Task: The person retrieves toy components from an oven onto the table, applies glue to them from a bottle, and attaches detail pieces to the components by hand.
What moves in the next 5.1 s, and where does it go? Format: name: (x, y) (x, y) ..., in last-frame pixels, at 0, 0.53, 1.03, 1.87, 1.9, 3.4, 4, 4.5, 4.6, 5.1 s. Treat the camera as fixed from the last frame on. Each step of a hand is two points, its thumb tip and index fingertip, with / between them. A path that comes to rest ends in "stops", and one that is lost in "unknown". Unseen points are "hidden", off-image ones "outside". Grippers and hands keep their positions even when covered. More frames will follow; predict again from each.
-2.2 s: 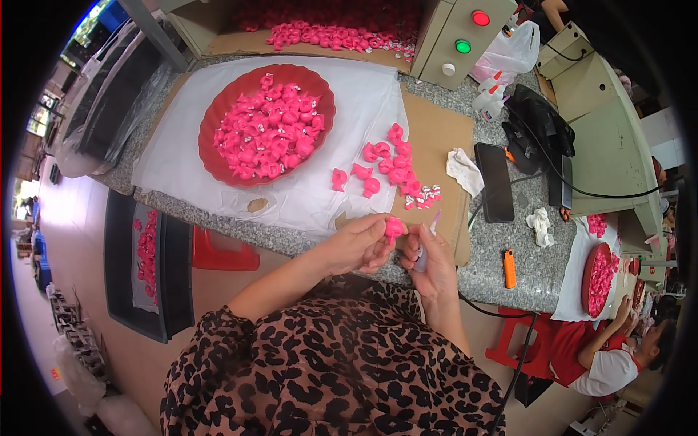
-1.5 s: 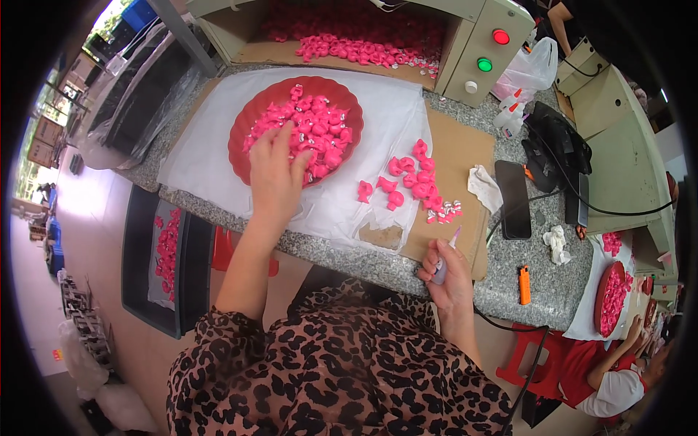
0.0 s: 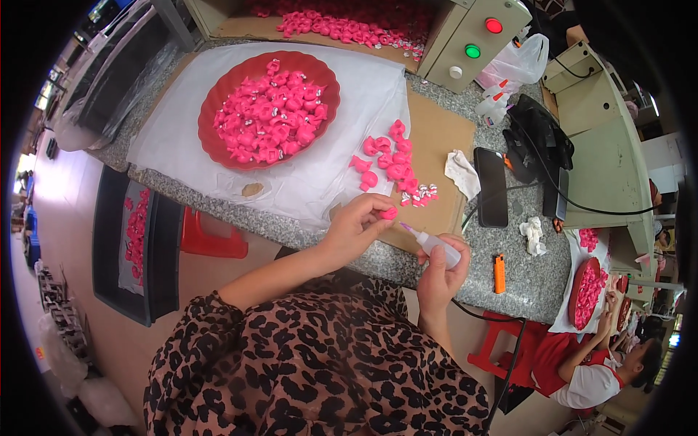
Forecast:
small translucent glue bottle: (438, 250) (435, 252) (434, 253) (439, 250) (438, 249) (446, 240) (446, 244) (443, 246) (441, 247) (449, 234)
pink toy component: (387, 214) (388, 215) (388, 214) (388, 215) (388, 214) (385, 228) (387, 224) stops
left hand: (389, 224)/(392, 213) (388, 225)/(391, 214) (389, 225)/(391, 214) (388, 224)/(392, 212) (388, 224)/(392, 212) (382, 227)/(400, 223) (383, 225)/(400, 220) (385, 222)/(398, 217) (385, 223)/(397, 217) (387, 234)/(382, 223)
right hand: (442, 247)/(444, 240) (431, 252)/(440, 246) (431, 252)/(440, 246) (437, 248)/(442, 242) (437, 248)/(442, 241) (444, 237)/(446, 232) (443, 242)/(446, 238) (441, 243)/(443, 239) (440, 244)/(443, 239) (456, 237)/(451, 221)

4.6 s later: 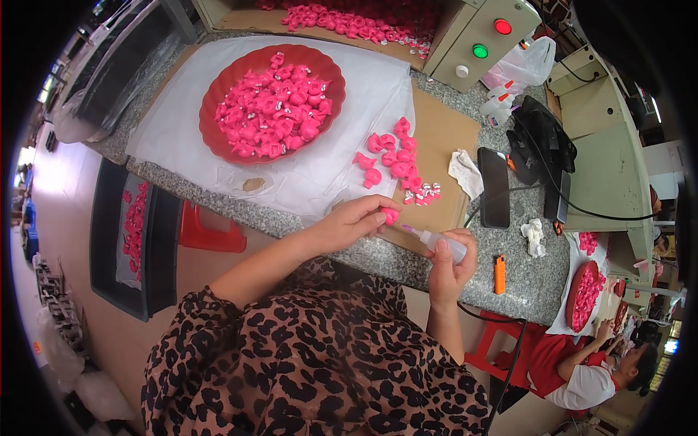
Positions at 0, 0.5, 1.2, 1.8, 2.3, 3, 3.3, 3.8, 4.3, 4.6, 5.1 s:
small translucent glue bottle: (444, 246) (451, 234) (451, 205) (425, 246) (417, 244) (409, 247) stops
left hand: (388, 221)/(399, 215) (389, 232)/(384, 221) (388, 227)/(388, 223) (391, 227)/(398, 219) (390, 230)/(395, 221) (398, 238)/(408, 236) (399, 240)/(404, 240) (400, 238)/(409, 238) stops
right hand: (443, 243)/(446, 239) (459, 237)/(454, 221) (441, 202)/(448, 197) (413, 233)/(409, 231) (405, 232)/(402, 230) stops

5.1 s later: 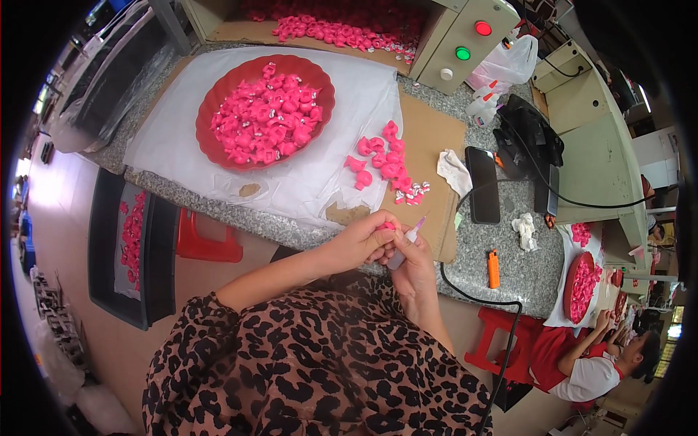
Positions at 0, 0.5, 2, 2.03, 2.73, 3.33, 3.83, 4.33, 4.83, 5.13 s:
small translucent glue bottle: (404, 246) (406, 249) (430, 242) (429, 244) (417, 249) (417, 248) (421, 246) (428, 244) (434, 237) (431, 236)
pink toy component: (363, 180) (363, 180) (372, 211) stops
left hand: (397, 235)/(400, 237) (377, 220)/(390, 231) (376, 222)/(378, 206) (376, 223)/(379, 207) unknown
right hand: (400, 232)/(391, 230) (418, 229)/(400, 232) (431, 241)/(433, 232) (428, 244)/(433, 235) (412, 249)/(422, 241) (410, 248)/(421, 242) (414, 247)/(426, 240) (425, 244)/(432, 238) (431, 236)/(436, 230) (427, 235)/(433, 229)

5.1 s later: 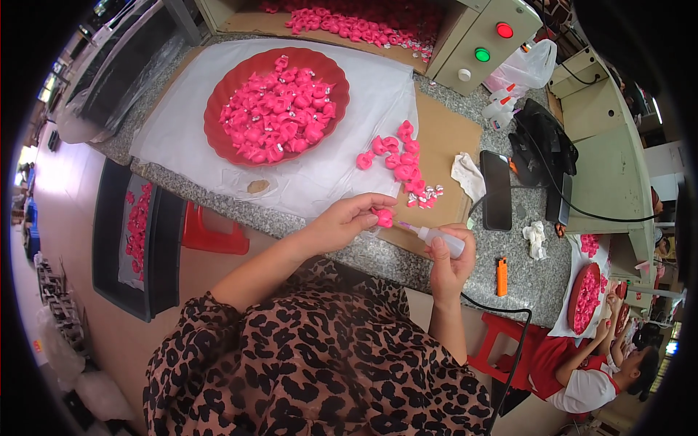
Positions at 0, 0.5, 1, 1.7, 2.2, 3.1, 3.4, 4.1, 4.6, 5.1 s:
small translucent glue bottle: (443, 242) (442, 243) (439, 246) (433, 250) (435, 249) (434, 252) (429, 253) (454, 228) (464, 202) (471, 220)

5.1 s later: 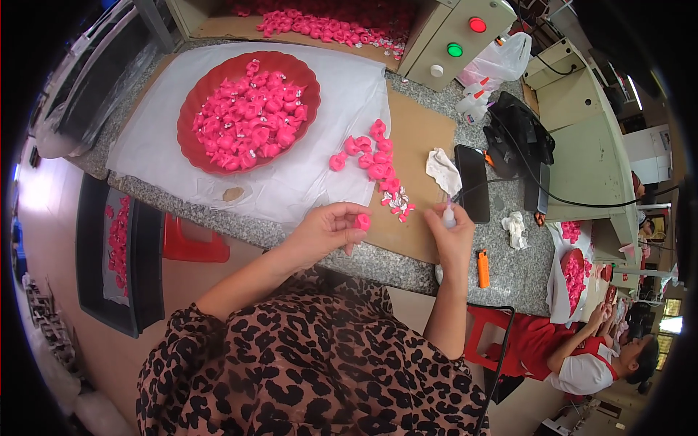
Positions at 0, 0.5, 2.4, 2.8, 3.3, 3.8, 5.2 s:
small translucent glue bottle: (448, 216) (422, 225) (392, 250) (390, 251) (386, 254) (387, 254) (396, 255)
pink toy component: (363, 221) (366, 227) (371, 237) (371, 238) (369, 235) (369, 233) (368, 229)
tiny pink and white detail piece: (402, 218) (403, 220) (377, 237) (377, 237) hidden hidden hidden
left hand: (364, 237)/(373, 218) (365, 239)/(376, 222) (370, 234)/(382, 228) (372, 237)/(380, 238) (373, 237)/(384, 244) (378, 236)/(387, 244) (364, 230)/(378, 234)
right hand: (431, 213)/(436, 211) (408, 226)/(411, 217) (385, 238)/(378, 235) (385, 236)/(377, 238) (385, 236)/(374, 241) (387, 235)/(375, 243) (399, 234)/(388, 241)

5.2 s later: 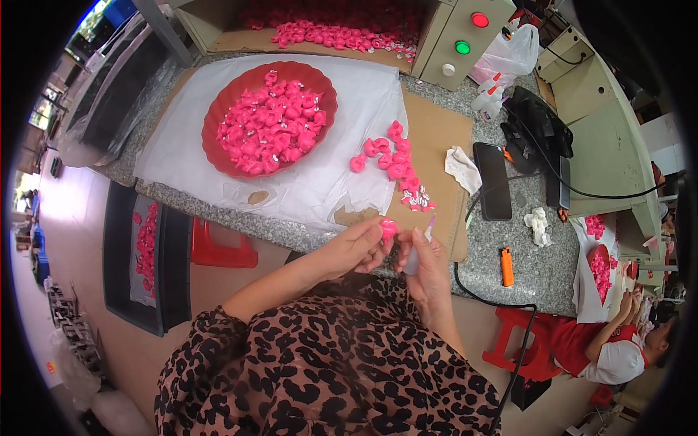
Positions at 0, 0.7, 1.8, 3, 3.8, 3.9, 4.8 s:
small translucent glue bottle: (417, 253) (439, 246) (439, 260) (443, 252) (443, 253) (442, 253) (448, 220)
pink toy component: (358, 163) (358, 163) (358, 163) (358, 163) (357, 161) (359, 160) (395, 208)
left hand: (384, 229)/(399, 233) (269, 140)/(259, 122) unknown
right hand: (419, 232)/(408, 239) (443, 241)/(448, 233) (446, 254)/(453, 244) (448, 243)/(451, 233) (454, 248)/(451, 234) (452, 246)/(448, 235) (465, 216)/(454, 211)

